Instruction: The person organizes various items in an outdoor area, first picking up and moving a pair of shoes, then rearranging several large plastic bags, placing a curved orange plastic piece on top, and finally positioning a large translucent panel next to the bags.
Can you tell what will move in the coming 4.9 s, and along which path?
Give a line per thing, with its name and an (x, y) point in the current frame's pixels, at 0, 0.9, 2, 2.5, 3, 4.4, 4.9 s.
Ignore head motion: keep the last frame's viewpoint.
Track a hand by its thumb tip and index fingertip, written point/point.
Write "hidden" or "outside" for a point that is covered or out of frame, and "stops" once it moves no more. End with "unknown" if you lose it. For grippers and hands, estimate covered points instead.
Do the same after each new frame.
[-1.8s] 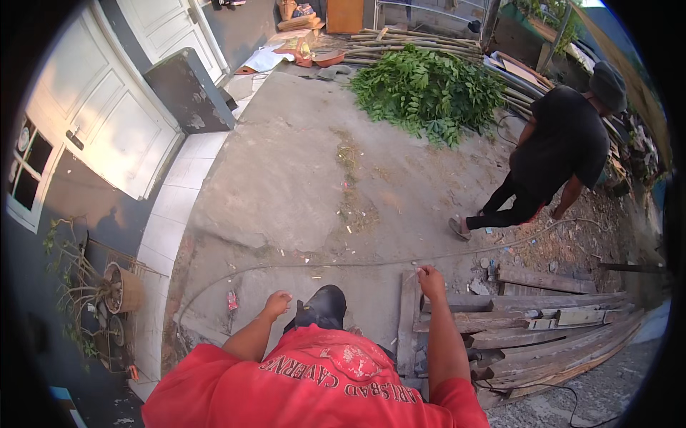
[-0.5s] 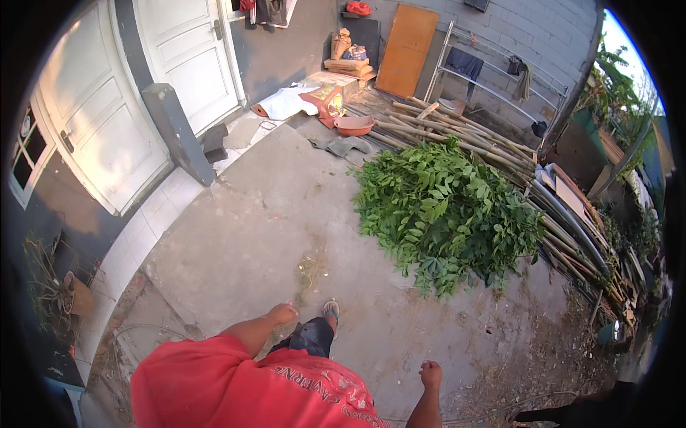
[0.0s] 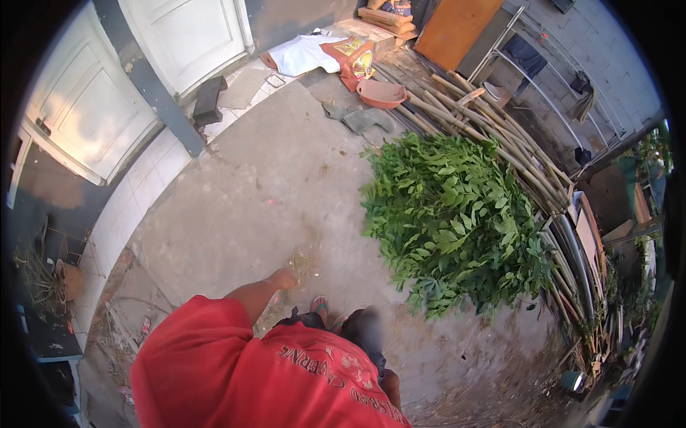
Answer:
gray rubber boot with tan sole: (339, 111) (339, 111) (344, 125) (346, 84) (361, 19) (411, 4) (435, 8)
gray rubber boot with tan sole: (370, 121) (370, 121) (379, 122) (433, 96) (451, 36) outside (447, 4)
left hand: (297, 282)/(292, 284) (288, 173)/(288, 176) (365, 113)/(359, 109) (352, 65)/(349, 64) (357, 8)/(352, 8) outside outside
right hand: (375, 378)/(379, 374) (407, 136)/(407, 139) (389, 121)/(387, 129) (436, 102)/(438, 110) (458, 43)/(462, 49) (414, 0)/(417, 3) outside/(438, 2)

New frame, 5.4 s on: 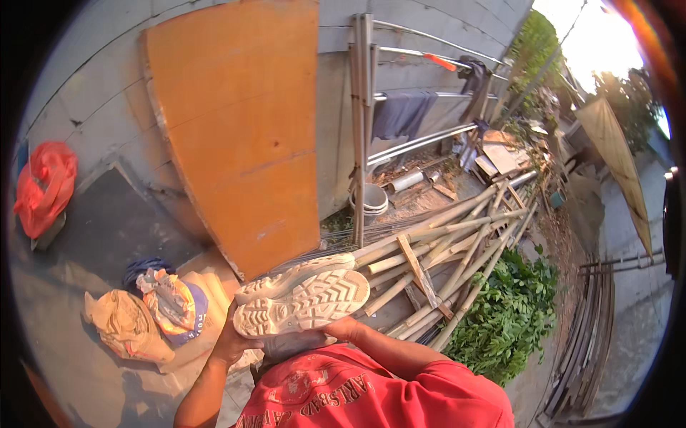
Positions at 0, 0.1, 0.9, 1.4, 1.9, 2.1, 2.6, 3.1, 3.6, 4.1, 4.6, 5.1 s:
gray rubber boot with tan sole: (300, 310) (271, 301) (107, 249) (138, 261) (131, 281) hidden hidden hidden hidden hidden (129, 263) (129, 263)
gray rubber boot with tan sole: (292, 276) (281, 260) (96, 222) hidden hidden hidden hidden hidden hidden hidden hidden hidden
orange and yellow SunCo plastic banner: outside outside outside outside outside outside outside (303, 426) outside outside outside (177, 401)
left hand: (267, 348)/(248, 293) (245, 332)/(220, 278) (301, 391)/(301, 394) (269, 361)/(273, 366) (300, 369)/(304, 372) (324, 361)/(333, 366) (328, 369)/(340, 373) (324, 357)/(344, 366) (324, 355)/(340, 364) (332, 401)/(350, 410) outside unknown
right hand: (304, 326)/(298, 311) (301, 307)/(295, 292) (118, 254)/(111, 243) (180, 266)/(178, 253) (145, 267)/(140, 265) (146, 286)/(143, 273) (250, 368)/(241, 370) (273, 405)/(261, 410) (278, 404)/(270, 405) outside outside (124, 319)/(126, 328)

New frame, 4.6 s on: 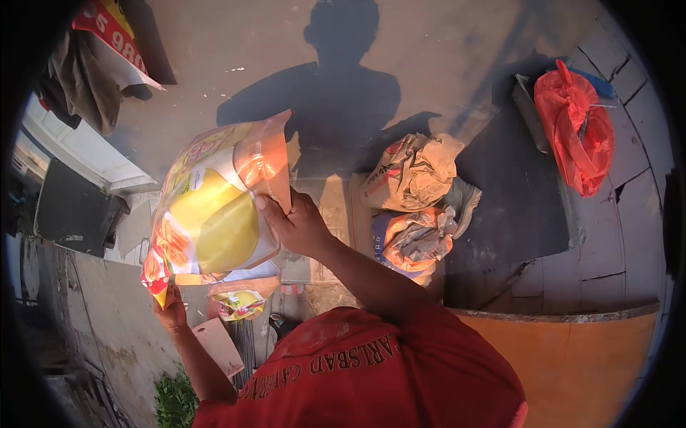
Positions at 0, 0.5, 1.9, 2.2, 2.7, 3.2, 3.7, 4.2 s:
orange and yellow SunCo plastic banner: (220, 209) (312, 220) (418, 195) (404, 164) (429, 141) (413, 183) (393, 214) (415, 189)
left hand: (152, 295)/(154, 278) (190, 142)/(190, 134) (434, 109)/(430, 109) (428, 70)/(423, 74) (483, 45)/(495, 50) (478, 119)/(470, 120) (391, 135)/(383, 139) (442, 108)/(447, 95)
right hand: (260, 208)/(259, 199) (422, 212)/(410, 204) (462, 244)/(468, 246) (449, 205)/(460, 210) (444, 200)/(453, 197) (455, 213)/(451, 213) (451, 263)/(442, 261) (477, 254)/(471, 243)

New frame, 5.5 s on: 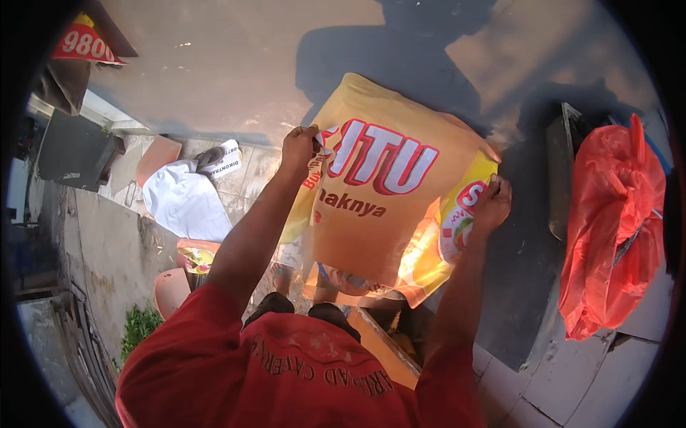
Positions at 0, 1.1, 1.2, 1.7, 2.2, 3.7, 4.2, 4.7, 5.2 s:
orange and yellow SunCo plastic banner: (391, 187) (367, 217) (367, 215) (373, 211) (383, 206) stops
yellow printed plastic banner with white back: (188, 203) (188, 203) (188, 203) (188, 203) (188, 203) (188, 210) (118, 233) (96, 195) (224, 176)
left hand: (315, 128)/(319, 136) (412, 164)/(415, 156) (417, 166)/(418, 159) (380, 186)/(378, 160) (258, 287)/(256, 285) (234, 255)/(236, 250) (39, 230)/(46, 229) unknown
right hand: (487, 183)/(486, 182) (422, 193)/(425, 190) (425, 199)/(429, 195) (378, 334)/(385, 333) (360, 302)/(362, 301) (302, 351)/(326, 343) (167, 212)/(167, 171) (92, 183)/(96, 153) (33, 247)/(37, 130)

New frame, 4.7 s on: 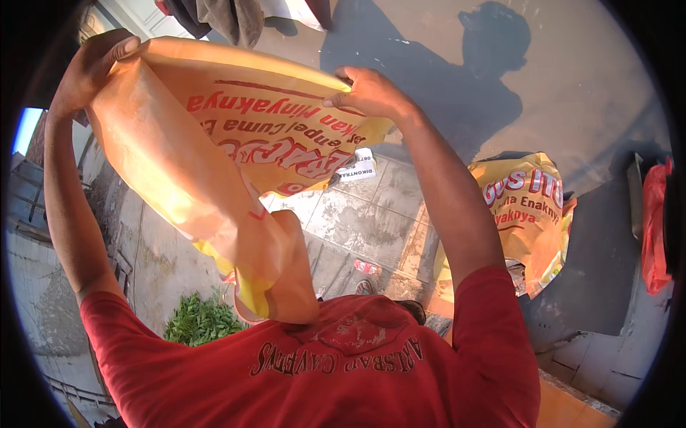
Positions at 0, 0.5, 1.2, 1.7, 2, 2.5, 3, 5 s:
yellow printed plastic banner with white back: (236, 150) (455, 158) (544, 240) (538, 245) (533, 238) (513, 243) (541, 286) (532, 247)
right hand: (325, 106)/(329, 81) (590, 98)/(578, 55) (596, 195)/(602, 186) (529, 294)/(553, 304) (542, 291)/(548, 289) (471, 329)/(481, 322) (479, 341)/(502, 362) (510, 270)/(510, 280)

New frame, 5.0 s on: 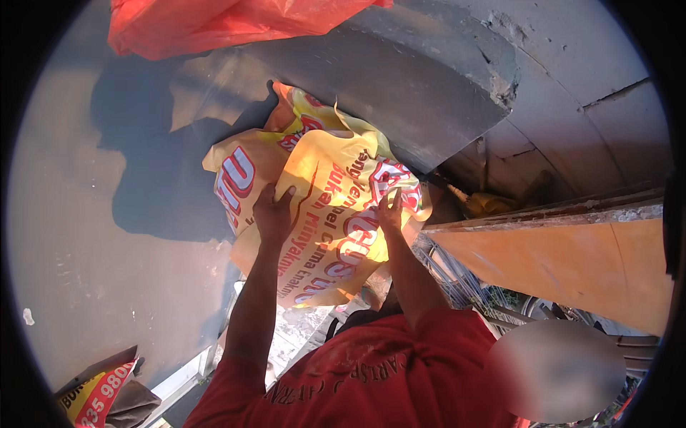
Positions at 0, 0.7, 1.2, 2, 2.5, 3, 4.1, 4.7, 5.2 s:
orange and yellow SunCo plastic banner: (252, 166) (252, 166) (252, 166) (252, 166) (252, 166) (251, 160) hidden (281, 119) (281, 119)
yellow printed plastic banner with white back: (327, 219) (342, 207) (354, 242) (363, 202) (316, 214) (295, 215) (286, 191) (285, 200) (312, 210)
left hand: (292, 190)/(284, 188) (304, 117)/(294, 110) (350, 121)/(338, 105) (348, 115)/(332, 102) (254, 209)/(226, 197) (244, 206)/(241, 215) (228, 126)/(226, 138) (221, 181)/(216, 188) (245, 238)/(251, 239)
right hand: (379, 195)/(396, 187) (413, 217)/(417, 224) (431, 183)/(438, 190) (432, 182)/(443, 185) (322, 140)/(307, 118) (310, 122)/(309, 106) (312, 81)/(324, 80) (332, 147)/(337, 121) (372, 148)/(378, 135)

